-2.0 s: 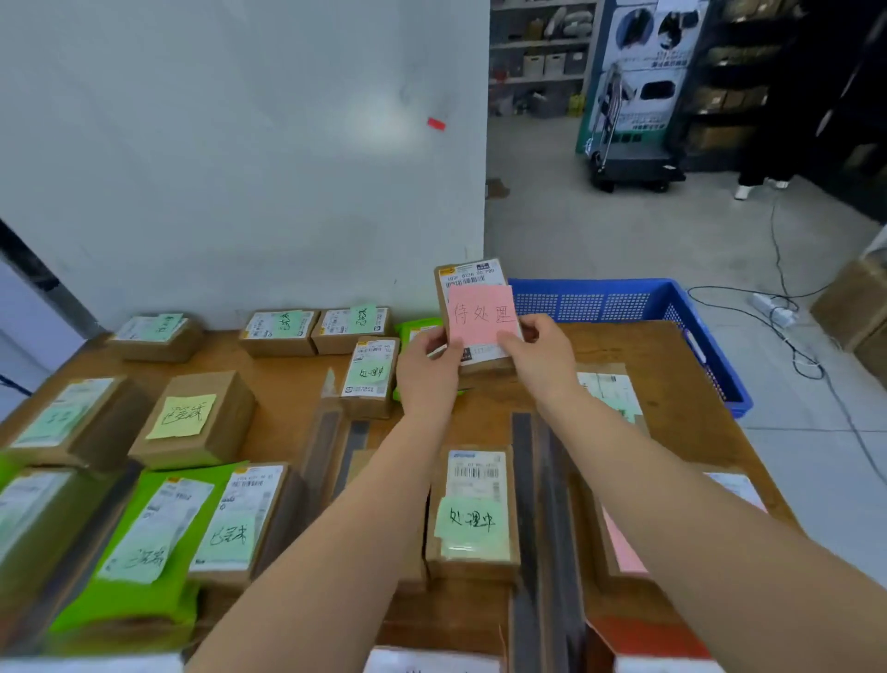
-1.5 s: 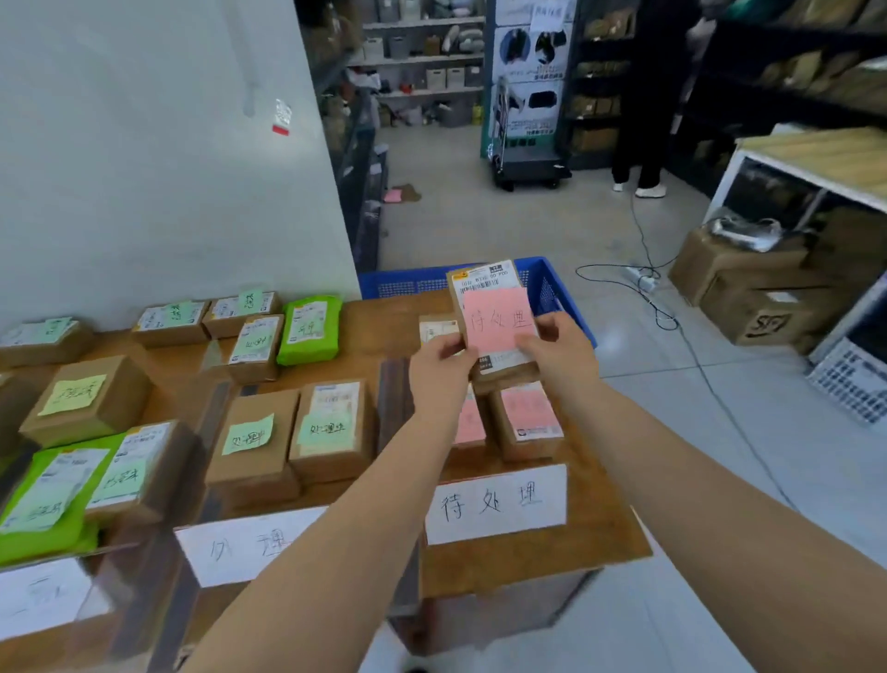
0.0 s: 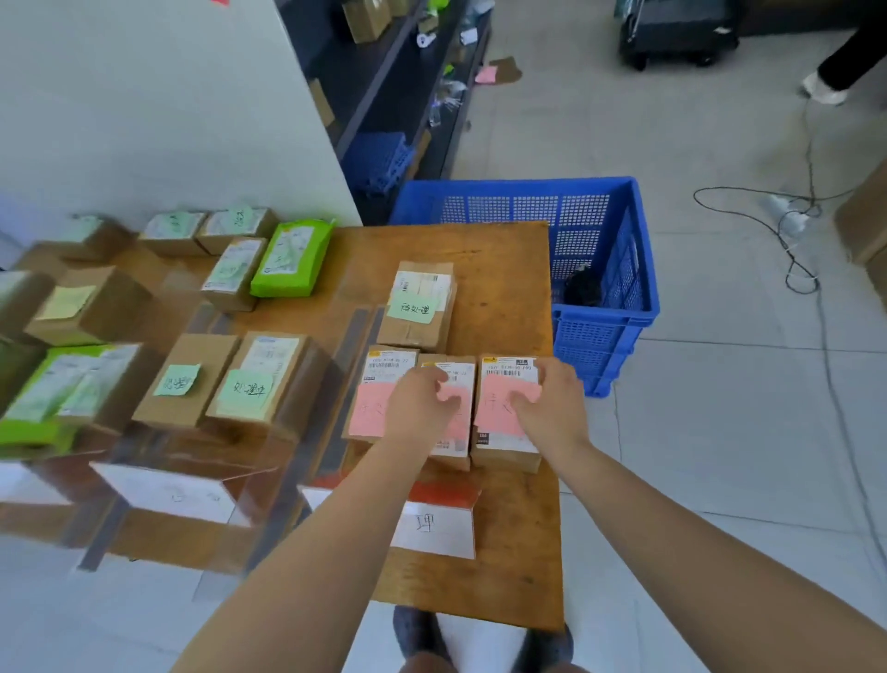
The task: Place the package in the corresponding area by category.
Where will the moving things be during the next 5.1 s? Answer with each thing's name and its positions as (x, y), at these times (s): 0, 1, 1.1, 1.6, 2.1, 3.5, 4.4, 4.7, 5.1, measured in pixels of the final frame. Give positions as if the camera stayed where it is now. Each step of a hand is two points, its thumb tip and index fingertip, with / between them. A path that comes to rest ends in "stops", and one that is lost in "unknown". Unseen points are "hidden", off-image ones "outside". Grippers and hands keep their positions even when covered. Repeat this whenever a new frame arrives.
cardboard box with pink note: (507, 408) (526, 386) stops
green mailer bag with 异常 note: (292, 257) (292, 257) (292, 257) (292, 257) (288, 250) (135, 215) outside outside outside
left hand: (452, 394)/(445, 373) outside outside (121, 302)/(130, 276) (256, 269)/(265, 257) (93, 232)/(95, 210) outside outside outside
right hand: (515, 393)/(531, 365) (39, 363)/(57, 312) (38, 354)/(60, 307) (189, 285)/(204, 261) (284, 260)/(306, 247) (136, 223)/(139, 212) outside outside outside

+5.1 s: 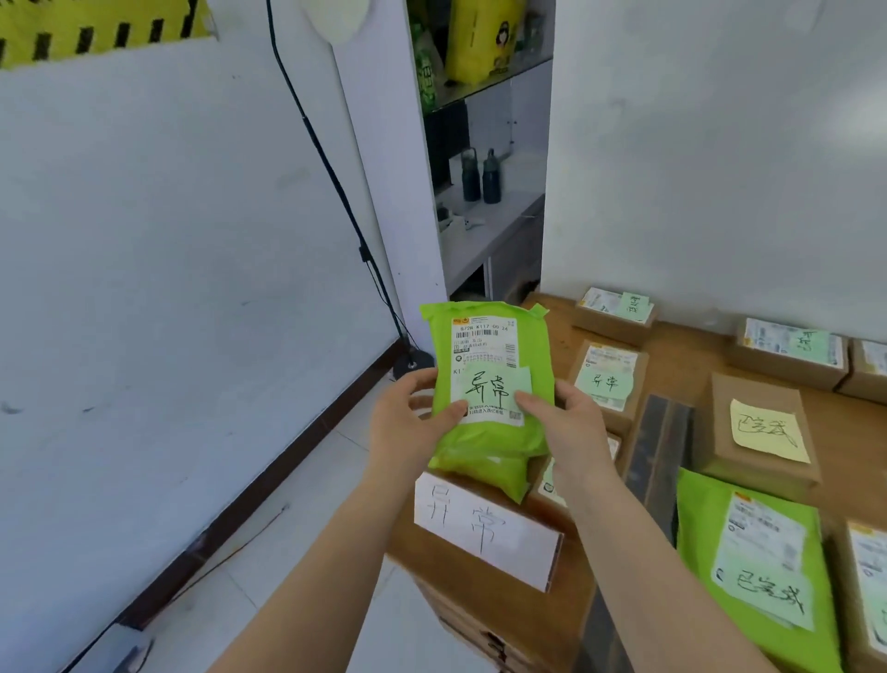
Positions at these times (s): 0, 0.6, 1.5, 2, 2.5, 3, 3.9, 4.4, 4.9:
green mailer bag with 异常 note: (489, 379) (512, 320) (526, 348) (534, 349) stops
cardboard box with green 待处理 note: (615, 312) (615, 312) (615, 312) (615, 312) (615, 311) (640, 260) outside hidden hidden
left hand: (464, 397)/(446, 368) (491, 330)/(485, 315) (510, 341)/(507, 330) (571, 300)/(567, 291) (596, 305)/(584, 302) (601, 259)/(601, 243) outside unknown
right hand: (514, 394)/(516, 376) (525, 332)/(532, 320) (544, 348)/(557, 341) (625, 302)/(644, 297) (637, 312)/(653, 316) (673, 266)/(697, 268) outside unknown

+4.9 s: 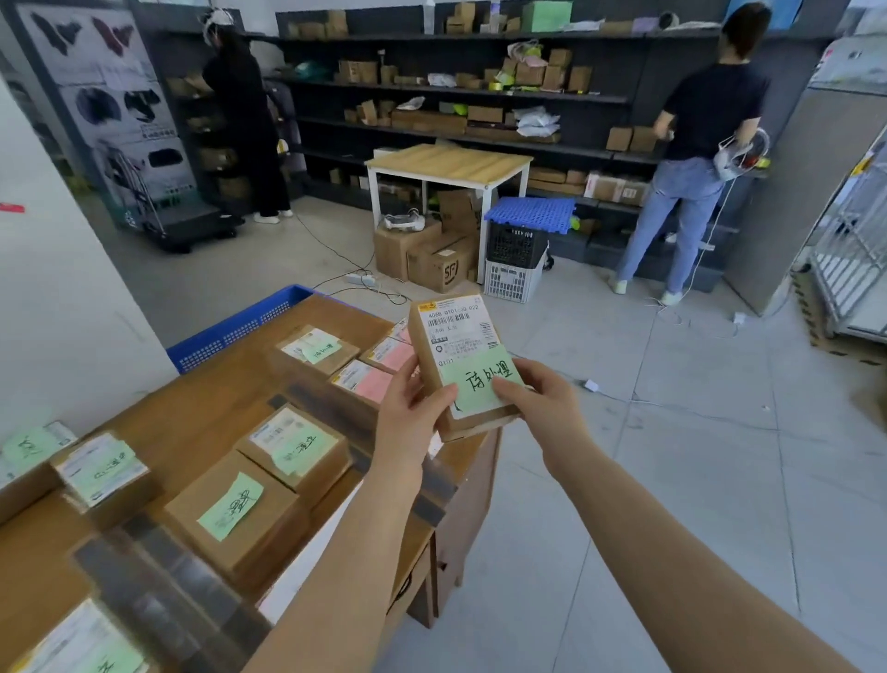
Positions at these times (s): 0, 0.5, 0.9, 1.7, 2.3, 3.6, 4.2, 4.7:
cardboard box with green 待处理 note: (466, 362) (470, 292) (426, 285) (349, 321) (345, 339) (352, 331) stops
left hand: (457, 381)/(428, 351) (483, 293)/(455, 274) (440, 282)/(412, 271) (358, 305)/(341, 309) (348, 320)/(332, 321) (165, 485)/(108, 476) (132, 454)/(113, 441) (88, 464)/(55, 459)
right hand: (495, 379)/(496, 360) (498, 285)/(500, 268) (450, 271)/(445, 254) (369, 295)/(360, 289) (360, 312)/(345, 303) (195, 439)/(155, 420) (144, 439)/(129, 424) (114, 457)/(127, 437)

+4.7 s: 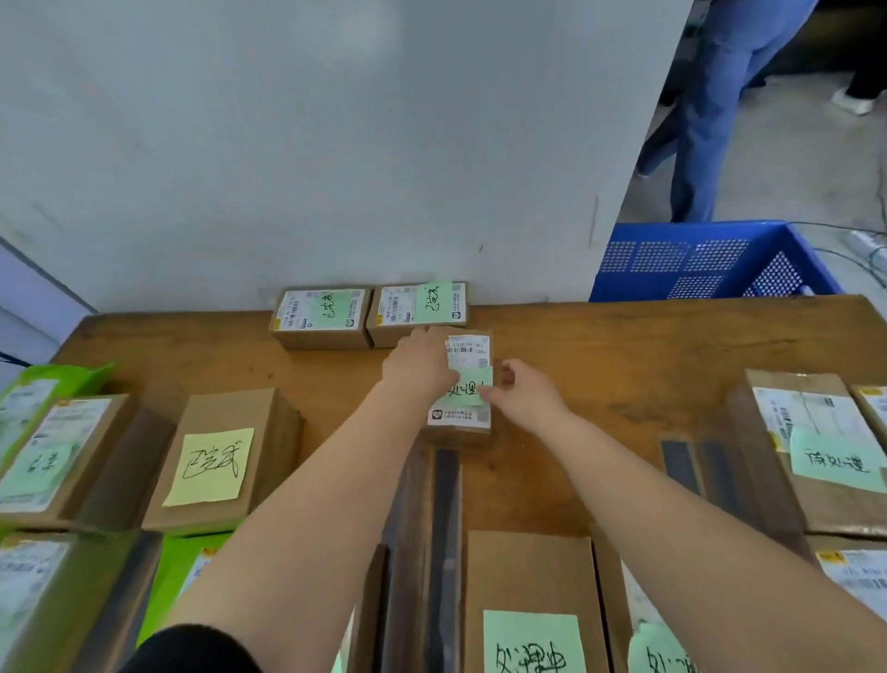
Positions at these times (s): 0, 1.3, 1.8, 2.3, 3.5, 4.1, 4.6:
small cardboard box with green 处理中 note: (462, 384) (592, 462) (613, 476) (603, 483) stops
small cardboard box with green 已完成 note: (419, 309) (419, 309) (419, 309) (419, 309) (423, 336) (350, 291) (87, 486)
left hand: (455, 373)/(440, 340) (574, 471)/(564, 454) (591, 481)/(570, 456) (440, 330)/(420, 302) (412, 348)/(414, 350) (313, 336)/(295, 311) outside
right hand: (477, 386)/(501, 360) (606, 473)/(617, 448) (627, 490)/(640, 464) (473, 347)/(488, 306) (440, 332)/(451, 315) (379, 329)/(401, 308) (92, 569)/(135, 497)

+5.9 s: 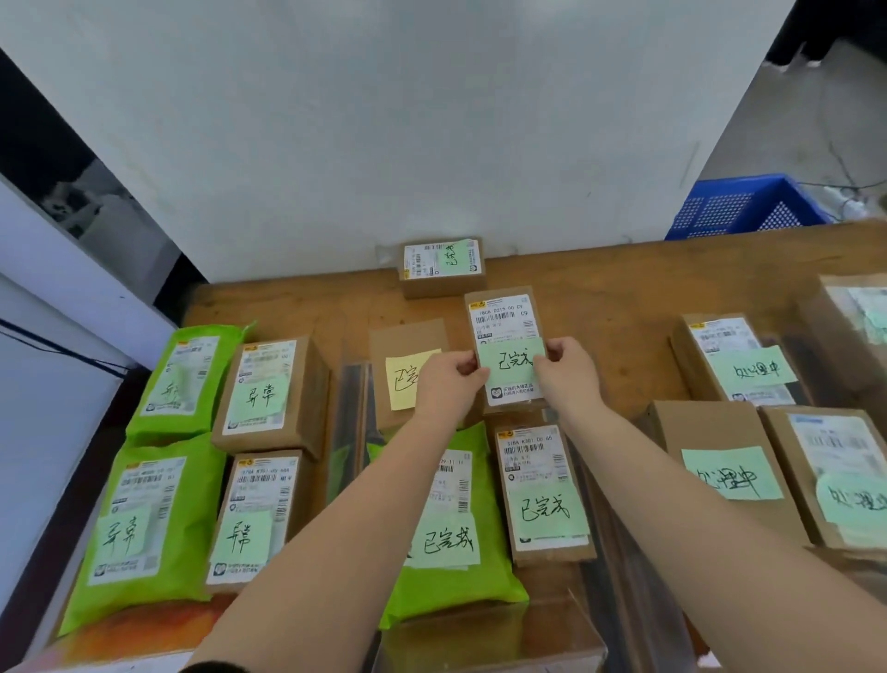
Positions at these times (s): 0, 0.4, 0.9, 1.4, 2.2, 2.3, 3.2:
small cardboard box with green 已完成 note: (507, 350) (506, 357) (508, 376) stops
small cardboard box with green 已完成 note: (442, 265) (442, 265) (442, 265) (440, 260) (408, 276) (403, 314) (441, 512)
left hand: (484, 367)/(488, 355) (485, 378)/(482, 376) (451, 315)/(438, 289) (422, 275)/(392, 261) (389, 277)/(347, 243) (380, 303)/(340, 267) (431, 527)/(400, 449)
right hand: (541, 352)/(539, 345) (536, 363)/(536, 356) (495, 328)/(510, 302) (456, 274)/(475, 246) (451, 274)/(475, 269) (445, 311)/(473, 313) (463, 510)/(475, 494)

